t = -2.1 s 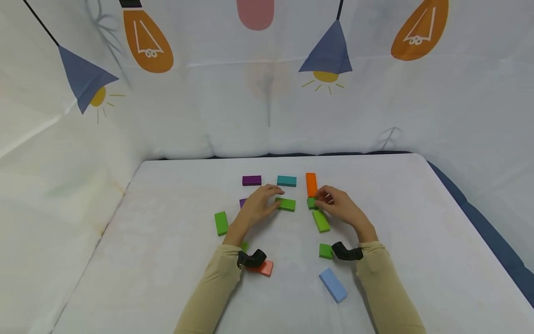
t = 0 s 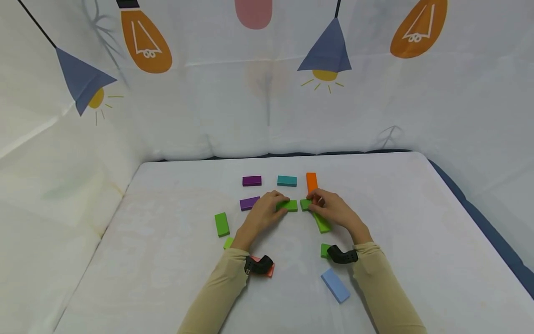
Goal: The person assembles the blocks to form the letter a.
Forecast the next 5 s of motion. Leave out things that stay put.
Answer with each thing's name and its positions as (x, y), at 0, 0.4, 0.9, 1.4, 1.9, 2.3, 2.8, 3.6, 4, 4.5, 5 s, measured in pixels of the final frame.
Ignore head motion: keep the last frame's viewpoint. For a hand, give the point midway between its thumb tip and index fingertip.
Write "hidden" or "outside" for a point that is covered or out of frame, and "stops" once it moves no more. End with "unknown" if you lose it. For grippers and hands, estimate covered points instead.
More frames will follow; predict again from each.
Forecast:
right hand: (310, 205) (308, 206) (307, 207) (307, 206) (307, 205) (315, 197) (319, 179) (312, 177) (312, 177) (309, 177) (306, 177)

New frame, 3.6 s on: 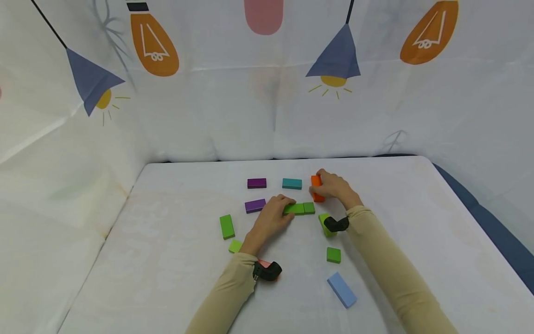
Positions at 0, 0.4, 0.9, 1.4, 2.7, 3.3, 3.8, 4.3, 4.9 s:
orange rectangular block: (317, 188) (316, 188) (314, 188) (310, 189) (306, 189) stops
right hand: (317, 182) (317, 182) (315, 182) (312, 182) (306, 183) (305, 184) (305, 183) (312, 187) (312, 202)

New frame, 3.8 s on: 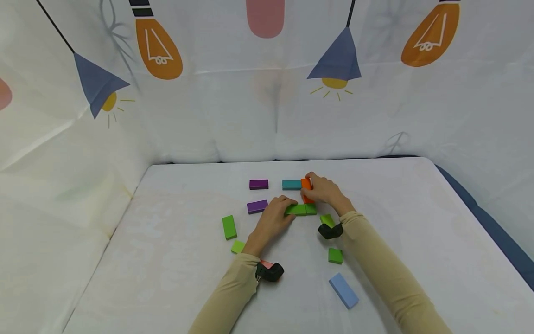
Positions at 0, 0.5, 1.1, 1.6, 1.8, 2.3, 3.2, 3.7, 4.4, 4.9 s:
left hand: (298, 212) (298, 211) (298, 211) (297, 211) (298, 211) (297, 212) (297, 213) (302, 211) (272, 183) (266, 184)
right hand: (306, 185) (313, 188) (313, 203) stops

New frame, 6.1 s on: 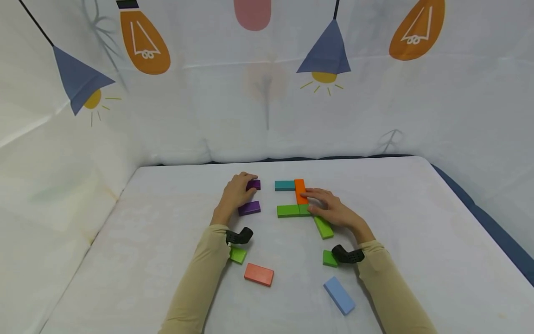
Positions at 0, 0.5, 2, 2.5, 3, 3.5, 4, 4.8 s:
dark magenta-purple block: (254, 185) (253, 185) (257, 183) (261, 182) (263, 183) (264, 184) stops
left hand: (256, 184) (256, 185) (259, 182) (263, 182) (265, 183) (266, 185) stops

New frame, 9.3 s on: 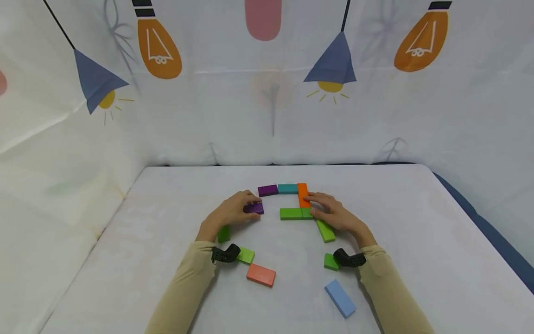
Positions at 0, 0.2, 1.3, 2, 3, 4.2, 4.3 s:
violet rectangular block: (255, 208) (254, 208) (254, 209) (256, 209) (261, 210) (267, 213) (268, 213)
left hand: (261, 211) (258, 211) (258, 211) (262, 211) (267, 212) (273, 217) (274, 217)

